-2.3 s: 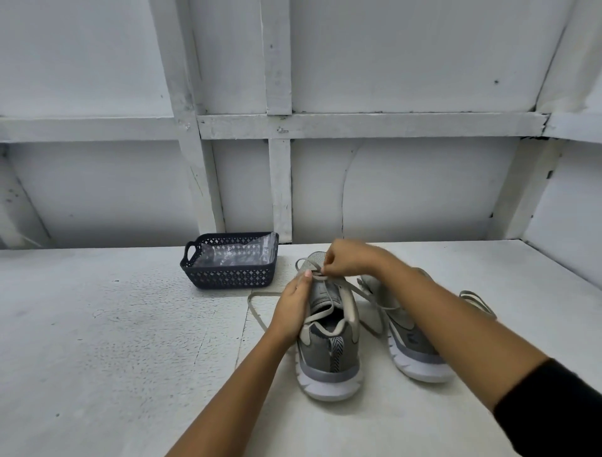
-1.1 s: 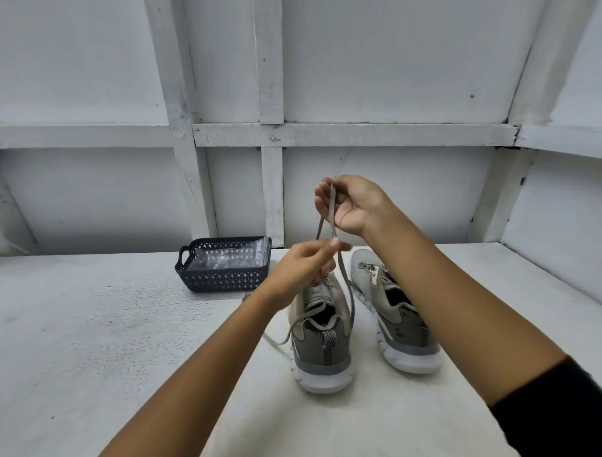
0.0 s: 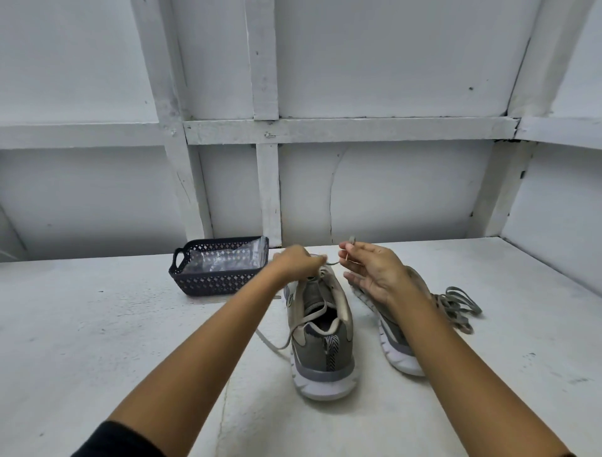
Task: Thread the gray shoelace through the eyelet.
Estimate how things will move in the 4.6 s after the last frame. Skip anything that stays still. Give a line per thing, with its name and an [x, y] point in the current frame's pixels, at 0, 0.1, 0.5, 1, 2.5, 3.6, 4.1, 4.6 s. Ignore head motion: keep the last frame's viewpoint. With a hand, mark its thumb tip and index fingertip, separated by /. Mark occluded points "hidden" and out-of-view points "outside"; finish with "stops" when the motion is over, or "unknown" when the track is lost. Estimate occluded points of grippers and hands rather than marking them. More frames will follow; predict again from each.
gray shoelace: [334, 264] [338, 266] [325, 270] [324, 269] [327, 273] [295, 271] [301, 288] [298, 293]
left hand: [326, 256]/[314, 276] [341, 266]/[324, 279] [314, 286]/[318, 284] [317, 283]/[322, 281] [316, 271]/[308, 273] [283, 258]/[286, 264] [296, 287]/[299, 286] [288, 290]/[287, 301]
right hand: [343, 245]/[339, 245] [337, 250]/[331, 249] [333, 269]/[332, 266] [329, 274]/[331, 276] [331, 282]/[330, 297] [333, 281]/[329, 294] [322, 270]/[314, 267] [340, 292]/[319, 289]

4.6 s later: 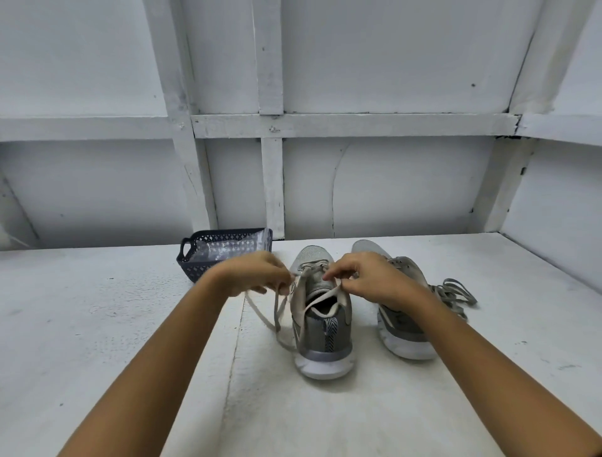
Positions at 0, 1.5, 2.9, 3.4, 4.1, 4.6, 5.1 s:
gray shoelace: [301, 280] [274, 226] [304, 264] [303, 267] [318, 263] [319, 267] [315, 267]
left hand: [291, 277]/[290, 287] [282, 247]/[289, 242] [301, 264]/[305, 261] [317, 263]/[318, 278] [298, 267]/[306, 263] stops
right hand: [341, 279]/[320, 277] [286, 213]/[287, 224] [313, 265]/[311, 268] [309, 266]/[308, 274] [332, 237]/[329, 243] [333, 251]/[330, 256] [320, 237]/[320, 243]

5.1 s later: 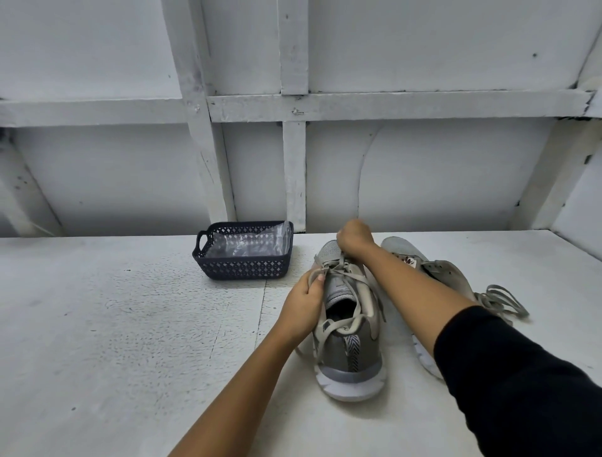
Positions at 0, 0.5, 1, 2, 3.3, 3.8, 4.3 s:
gray shoelace: [339, 266] [332, 263] [338, 266] [343, 270] [349, 235] [352, 247] [361, 264]
left hand: [321, 273]/[328, 268] [326, 271]/[335, 267] [328, 271]/[334, 266] [326, 268]/[335, 264] [328, 201]/[335, 205] [340, 221]/[335, 245] [348, 275]/[349, 278]
right hand: [346, 234]/[345, 240] [337, 247]/[347, 256] [345, 255]/[344, 263] [346, 265]/[347, 270] [354, 237]/[337, 250] [377, 239]/[373, 236] [368, 257]/[366, 256]

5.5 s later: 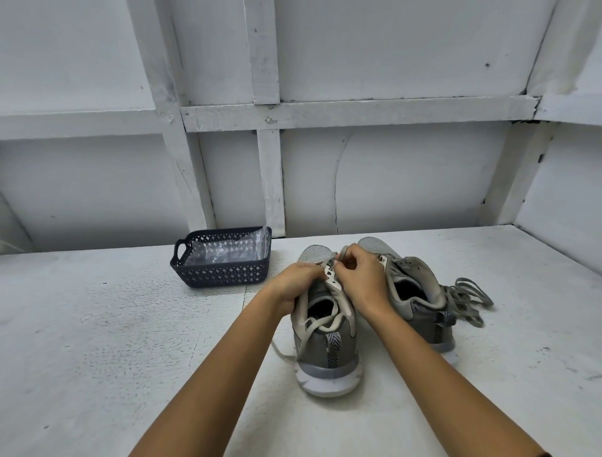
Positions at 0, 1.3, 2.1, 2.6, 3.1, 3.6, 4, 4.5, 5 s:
gray shoelace: [336, 260] [336, 259] [331, 267] [284, 269] [333, 265] [310, 254] [299, 260] [332, 286] [299, 264]
left hand: [327, 277]/[332, 278] [320, 285]/[333, 279] [325, 271]/[327, 272] [208, 228]/[212, 231] [324, 270]/[318, 267] [287, 238]/[293, 243] [275, 244]/[282, 252] [319, 307]/[320, 309] [279, 253]/[285, 266]
right hand: [338, 264]/[336, 264] [339, 264]/[337, 265] [333, 280]/[330, 270] [335, 276]/[338, 268] [335, 276]/[330, 271] [338, 273]/[332, 270] [337, 278]/[334, 263] [333, 254]/[330, 260] [349, 284]/[329, 290]

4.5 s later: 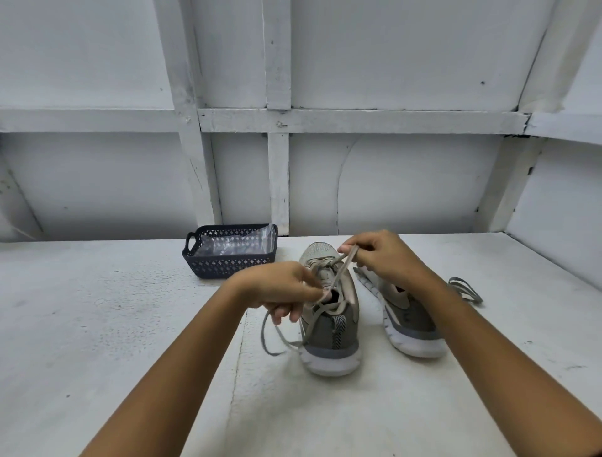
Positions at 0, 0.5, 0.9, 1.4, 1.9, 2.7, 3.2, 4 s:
gray shoelace: [337, 276] [307, 254] [290, 231] [305, 241] [287, 233] [301, 255] [305, 252] [316, 255]
left hand: [325, 293]/[325, 297] [290, 243]/[295, 256] [293, 197]/[303, 194] [298, 229]/[317, 242] [288, 256]/[297, 251] [304, 261]/[303, 258] [309, 260]/[310, 257] [317, 260]/[323, 274]
right hand: [339, 247]/[335, 252] [352, 275]/[334, 279] [290, 256]/[287, 258] [308, 200]/[302, 217] [300, 211]/[301, 227] [317, 272]/[315, 273] [318, 271]/[315, 271] [317, 263]/[318, 268]

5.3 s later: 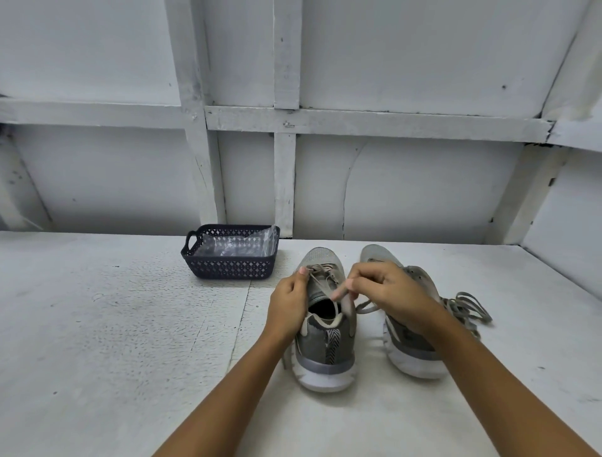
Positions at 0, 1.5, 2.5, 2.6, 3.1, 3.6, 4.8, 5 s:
gray shoelace: [325, 286] [330, 239] [345, 264] [345, 264] [345, 265] [340, 266] [289, 278] [321, 270]
left hand: [302, 264]/[319, 280] [322, 207]/[329, 214] [329, 282]/[329, 280] [328, 283]/[329, 280] [330, 283]/[333, 280] [333, 281]/[336, 280] [232, 239]/[244, 243] [320, 263]/[318, 250]
right hand: [342, 283]/[345, 302] [332, 244]/[319, 251] [343, 265]/[343, 260] [342, 264]/[344, 260] [343, 265]/[345, 263] [341, 270]/[340, 271] [341, 274]/[339, 272] [341, 275]/[336, 274]

